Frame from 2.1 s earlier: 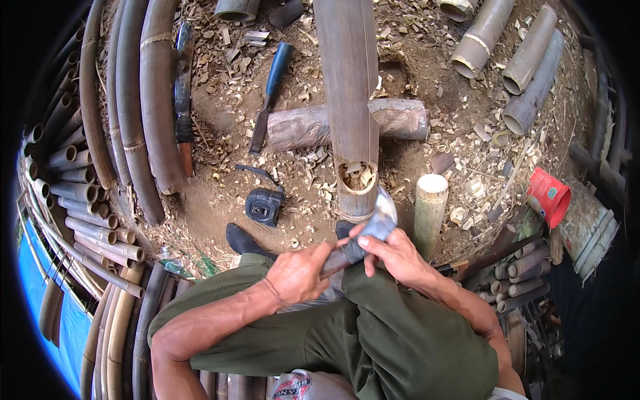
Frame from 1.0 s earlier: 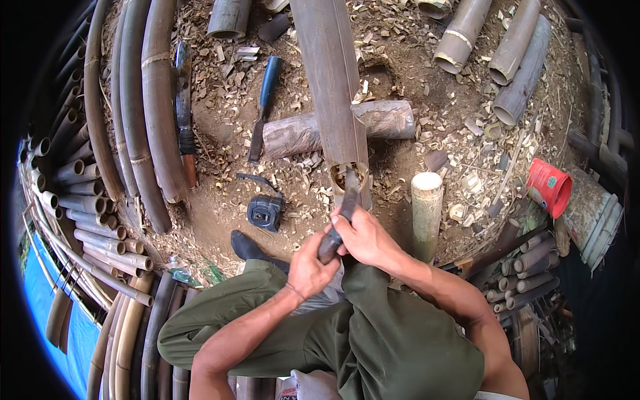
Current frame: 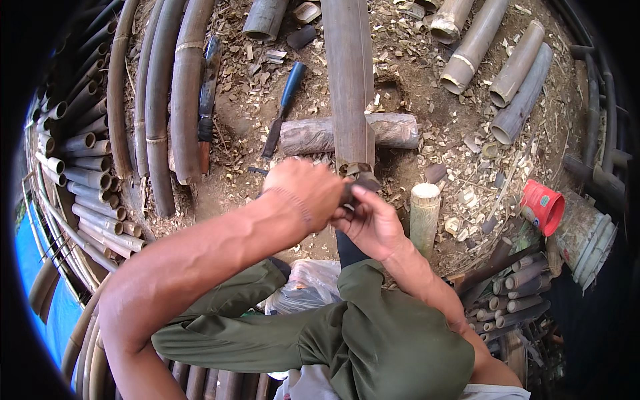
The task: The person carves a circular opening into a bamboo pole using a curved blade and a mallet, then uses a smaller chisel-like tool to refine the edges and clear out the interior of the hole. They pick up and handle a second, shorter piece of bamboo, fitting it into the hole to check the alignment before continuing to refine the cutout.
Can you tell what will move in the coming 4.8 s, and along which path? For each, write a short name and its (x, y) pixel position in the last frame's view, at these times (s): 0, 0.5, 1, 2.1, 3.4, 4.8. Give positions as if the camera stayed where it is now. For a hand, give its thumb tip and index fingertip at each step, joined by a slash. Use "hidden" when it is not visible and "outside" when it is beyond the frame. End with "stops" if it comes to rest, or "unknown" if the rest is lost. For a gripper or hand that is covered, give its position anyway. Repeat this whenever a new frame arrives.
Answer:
curved carving knife with wooden handle: (352, 190) (389, 217) (380, 218) (360, 217) (417, 218) (427, 179)
left hand: (327, 212)/(317, 201) (386, 212)/(403, 207) (378, 202)/(397, 203) (363, 197)/(363, 207) (405, 275)/(391, 229) (371, 198)/(347, 172)
right hand: (362, 193)/(344, 188) (400, 236)/(403, 207) (396, 230)/(394, 209) (363, 232)/(371, 208) (418, 201)/(399, 205) (405, 174)/(413, 165)

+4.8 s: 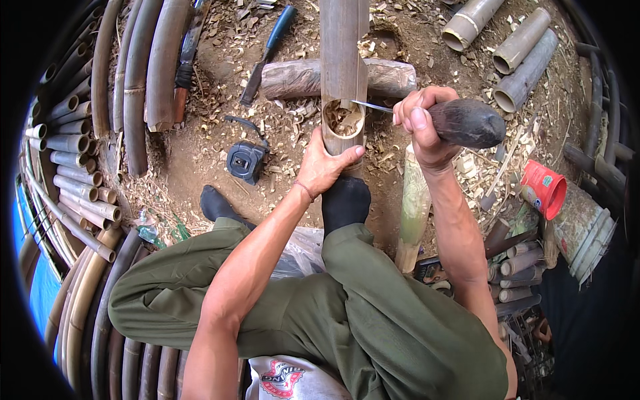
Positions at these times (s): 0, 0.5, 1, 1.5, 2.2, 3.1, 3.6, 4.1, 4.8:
curved carving knife with wooden handle: (432, 117) (439, 121) (380, 198) (366, 206) (381, 185) (357, 193) (356, 178) (383, 88) (353, 191)
left hand: (363, 150)/(336, 125) (360, 149)/(337, 126) (352, 151)/(342, 125) (359, 147)/(344, 129) (370, 139)/(341, 126) (344, 142)/(344, 128) (341, 138)/(340, 129) (354, 118)/(340, 135) (340, 143)/(344, 130)
right hand: (406, 109)/(414, 101) (445, 103)/(443, 108) (352, 213)/(363, 201) (353, 228)/(349, 210) (369, 206)/(367, 194) (350, 218)/(343, 205) (344, 180)/(346, 174) (363, 83)/(375, 78) (344, 217)/(337, 200)

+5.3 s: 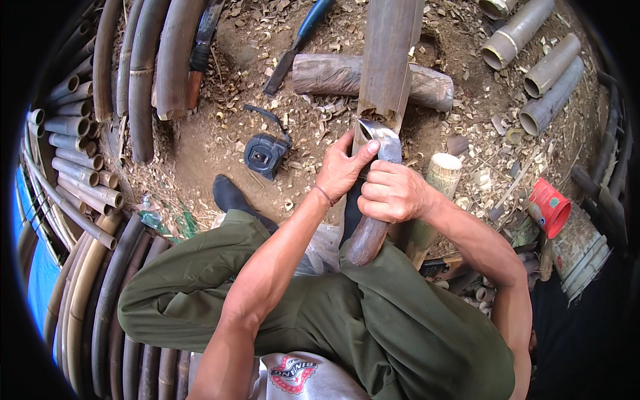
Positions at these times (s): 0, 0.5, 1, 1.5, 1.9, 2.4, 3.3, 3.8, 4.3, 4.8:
curved carving knife with wooden handle: (381, 190) (452, 189) (432, 184) (407, 180) (372, 178) (367, 175) (435, 83) (359, 189) (345, 191) (381, 184)
left hand: (378, 144)/(372, 134) (427, 253)/(391, 219) (440, 217)/(439, 198) (402, 160)/(418, 183) (373, 162)/(363, 199) (368, 158)/(352, 189) (375, 103)/(398, 129) (309, 217)/(313, 186) (314, 217)/(312, 196) (358, 230)/(347, 206)
right hand: (373, 211)/(368, 202) (428, 206)/(430, 195) (445, 209)/(446, 177) (427, 195)/(423, 180) (369, 202)/(375, 174) (358, 198)/(365, 171) (407, 119)/(412, 116) (380, 170)/(358, 163) (360, 174)/(348, 180) (378, 170)/(370, 175)

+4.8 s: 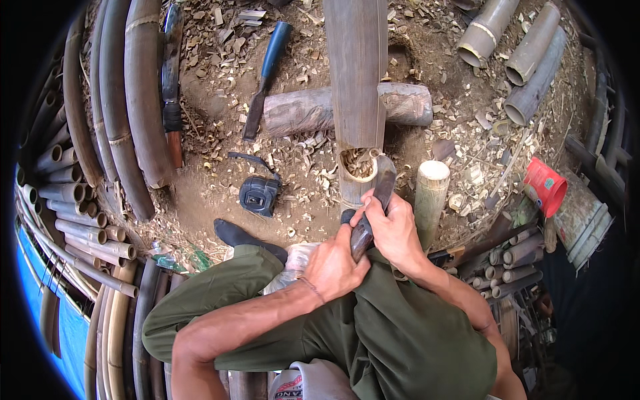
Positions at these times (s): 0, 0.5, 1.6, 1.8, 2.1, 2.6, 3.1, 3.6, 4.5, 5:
curved carving knife with wooden handle: (371, 212) (353, 217) (444, 165) (414, 177) (384, 197) (434, 216) (331, 208) (363, 220) (471, 228) (463, 265)
blue-handled chisel: (265, 78) (265, 78) (265, 78) (265, 78) (265, 78) (265, 78) (265, 78) (265, 78) (265, 78) (224, 82)
green wooden club mallet: (430, 205) (430, 205) (430, 205) (430, 205) (430, 205) (430, 205) (430, 205) (430, 205) (430, 205) (432, 224)
left hand: (356, 257)/(343, 235) (325, 258)/(319, 234) (396, 181)/(414, 193) (393, 191)/(405, 212) (370, 201)/(370, 232) (396, 264)/(365, 222) (276, 234)/(275, 208) (356, 260)/(347, 242) (322, 85)/(305, 76) (234, 67)/(218, 61)
right hand: (365, 202)/(359, 205) (352, 205)/(343, 209) (430, 206)/(427, 189) (415, 217)/(413, 204) (376, 233)/(378, 218) (395, 218)/(391, 208) (351, 204)/(317, 202) (358, 212)/(356, 220) (442, 203)/(462, 194) (413, 246)/(441, 223)

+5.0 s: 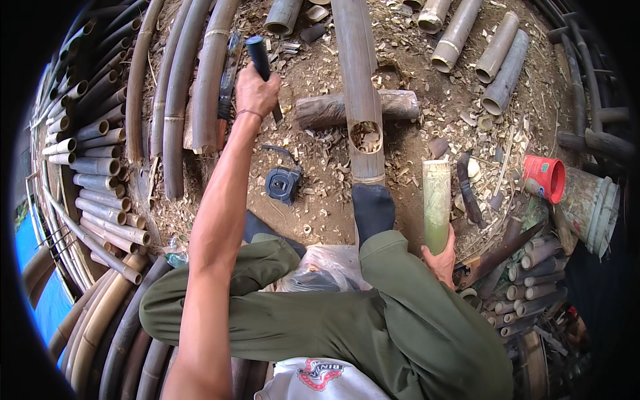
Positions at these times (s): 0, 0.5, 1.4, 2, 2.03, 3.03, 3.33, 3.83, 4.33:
blue-handled chisel: (265, 78) (304, 132) (342, 125) (373, 122) (367, 117) (323, 147) (324, 145) (326, 143) (415, 118)
green wooden club mallet: (437, 215) (494, 182) (365, 79) (415, 108) (425, 109) (356, 123) (367, 138) (438, 126) (511, 193)
left hand: (271, 75)/(260, 71) (303, 115)/(291, 108) (353, 110)/(340, 102) (395, 120)/(385, 108) (393, 118)/(386, 109) (320, 118)/(322, 109) (342, 118)/(336, 99) (344, 118)/(346, 131) (417, 122)/(428, 94)
right hand: (423, 247)/(448, 224) (474, 248)/(488, 196) (459, 111)/(419, 11) (461, 170)/(462, 88) (461, 175)/(470, 90) (388, 126)/(289, 87) (400, 155)/(330, 96) (460, 191)/(480, 108) (490, 240)/(525, 193)

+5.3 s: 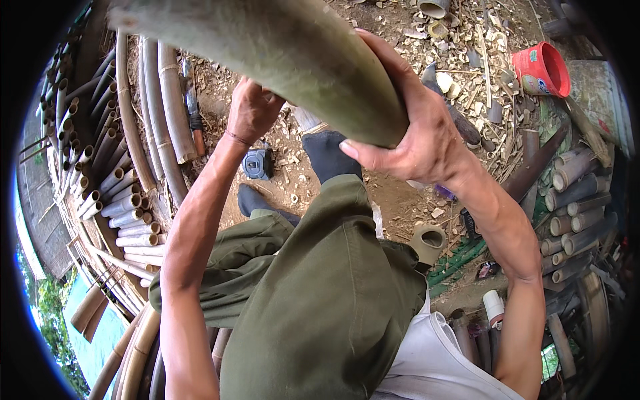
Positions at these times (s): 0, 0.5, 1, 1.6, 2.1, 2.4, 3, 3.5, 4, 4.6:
blue-handled chisel: (281, 85) (276, 100) (294, 51) (288, 57) (261, 75) (272, 72) (236, 146) stops
green wooden club mallet: (320, 70) (295, 47) (415, 34) (347, 15) outside (351, 43) (407, 139) (414, 137) (251, 201) (251, 201)
long gray bamboo pole: (153, 95) (153, 95) (153, 95) (153, 95) (153, 95) (153, 95) (153, 95) (102, 121) (149, 39) (214, 19)
left hand: (286, 91)/(284, 77) (296, 101)/(295, 82) (317, 48)/(299, 37) (304, 59)/(293, 45) (279, 75)/(271, 58) (302, 69)/(282, 45) (180, 134)/(166, 140) (190, 189)/(185, 186) (307, 136)/(254, 119) (277, 52)/(295, 49)
right hand: (353, 146)/(354, 42) (341, 117)/(322, 28) (417, 65)/(429, 9) (339, 71)/outside (316, 86)/outside (392, 102)/(417, 40) (422, 183)/(447, 148) (428, 181)/(448, 148) (236, 78)/(254, 80) (424, 245)/(426, 205)

